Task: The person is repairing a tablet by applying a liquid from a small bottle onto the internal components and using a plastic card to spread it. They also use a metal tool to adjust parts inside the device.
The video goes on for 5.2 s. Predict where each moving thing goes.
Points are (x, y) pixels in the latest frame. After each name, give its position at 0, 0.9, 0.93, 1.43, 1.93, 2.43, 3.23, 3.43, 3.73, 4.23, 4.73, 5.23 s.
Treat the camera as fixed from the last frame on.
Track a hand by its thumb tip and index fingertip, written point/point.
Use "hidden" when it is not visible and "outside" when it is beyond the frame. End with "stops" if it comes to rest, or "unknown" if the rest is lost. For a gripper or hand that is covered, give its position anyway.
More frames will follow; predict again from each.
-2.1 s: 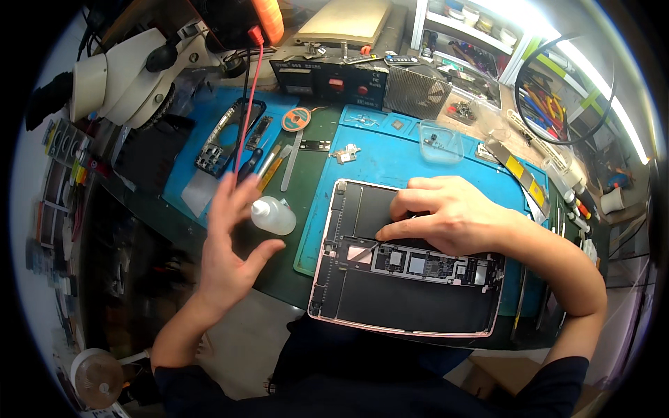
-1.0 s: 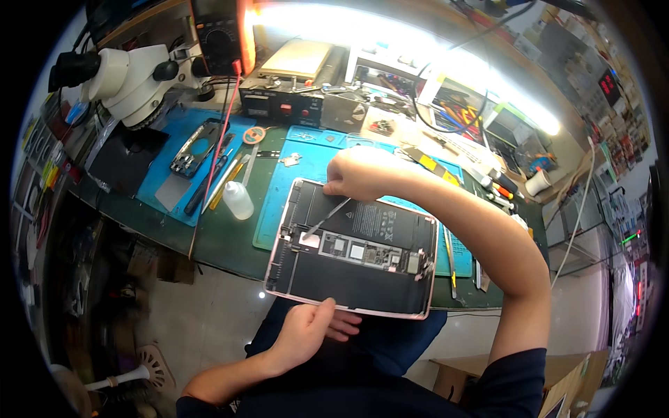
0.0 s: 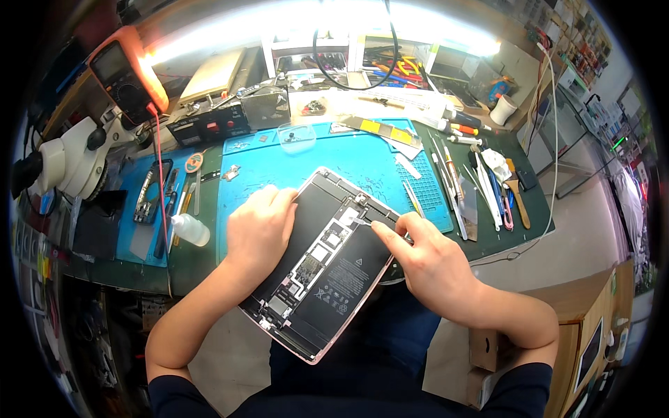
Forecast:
opened tablet: (319, 261) (317, 262) (317, 262) (316, 261) (315, 260) (316, 262) (318, 264) (323, 263) (312, 253) (323, 247) (309, 250) (311, 250)
thin metal pry tool: (369, 224) (363, 222) (362, 222) (361, 225) (359, 224) (374, 231) (387, 274) (388, 266) (390, 266) (459, 199) hidden hidden
metal craft knife with yellow band: (415, 202) (415, 202) (415, 202) (415, 202) (415, 202) (415, 202) (415, 202) (415, 202) (415, 202) (415, 202) (429, 240) (353, 289)
left hand: (290, 206)/(293, 198) (293, 198)/(302, 184) (293, 198)/(302, 184) (293, 197)/(302, 184) (300, 195)/(308, 180) (341, 211)/(348, 201) (278, 257)/(292, 225) (277, 339)/(286, 260) (267, 318)/(275, 259) (274, 309)/(266, 252) (276, 301)/(274, 259) (293, 330)/(288, 288)
right hand: (405, 254)/(381, 224) (390, 258)/(372, 224) (390, 257)/(372, 224) (396, 251)/(370, 226) (389, 256)/(372, 227) (409, 264)/(389, 235) (379, 304)/(375, 270) (377, 296)/(372, 274) (379, 280)/(373, 264) (463, 193)/(465, 178) (419, 225)/(406, 213) (323, 283)/(315, 262)

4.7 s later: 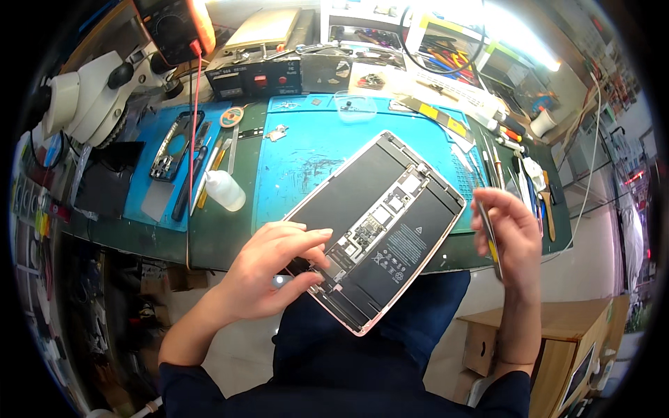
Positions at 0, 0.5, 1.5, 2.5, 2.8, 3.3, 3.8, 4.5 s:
opened tablet: (371, 230) (378, 236) (377, 239) (361, 226) (375, 222) (378, 222) (388, 206) (394, 208)
metal craft knife with yellow band: (489, 236) (418, 280) (397, 303) (476, 196) stops
precision screwdriver: hidden hidden hidden hidden (529, 165) (548, 150) (474, 154) (317, 176)
left hand: (318, 282)/(329, 235) (331, 314)/(336, 268) (332, 310)/(336, 257) (333, 315)/(348, 305) (335, 294)/(354, 281) (330, 301)/(346, 297) (319, 274)/(346, 281) (299, 223)/(315, 201)
right hand: (479, 220)/(469, 206) (374, 267)/(371, 244) (366, 269)/(364, 245) (496, 170)/(503, 176) (538, 142)/(537, 144) (555, 138)/(561, 126) (481, 144)/(491, 97) (323, 185)/(298, 147)

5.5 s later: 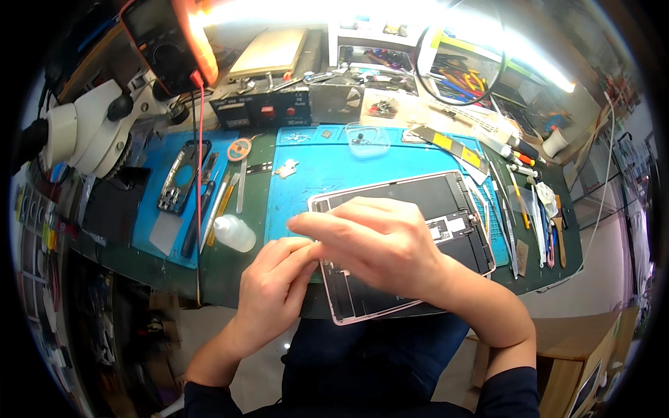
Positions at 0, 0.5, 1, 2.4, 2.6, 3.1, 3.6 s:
precision screwdriver: hidden hidden hidden (326, 224) (330, 226) (347, 211) (437, 129)
left hand: (312, 263)/(319, 245) (312, 245)/(297, 189) (257, 243)/(206, 205) (319, 250)/(288, 171) (330, 245)/(315, 171) (332, 245)/(325, 230) (362, 139)/(361, 133)
right hand: (318, 251)/(300, 219) (320, 236)/(293, 204) (331, 237)/(299, 209) (328, 238)/(291, 188) (332, 237)/(296, 194) (350, 208)/(329, 151) (440, 120)/(459, 78)

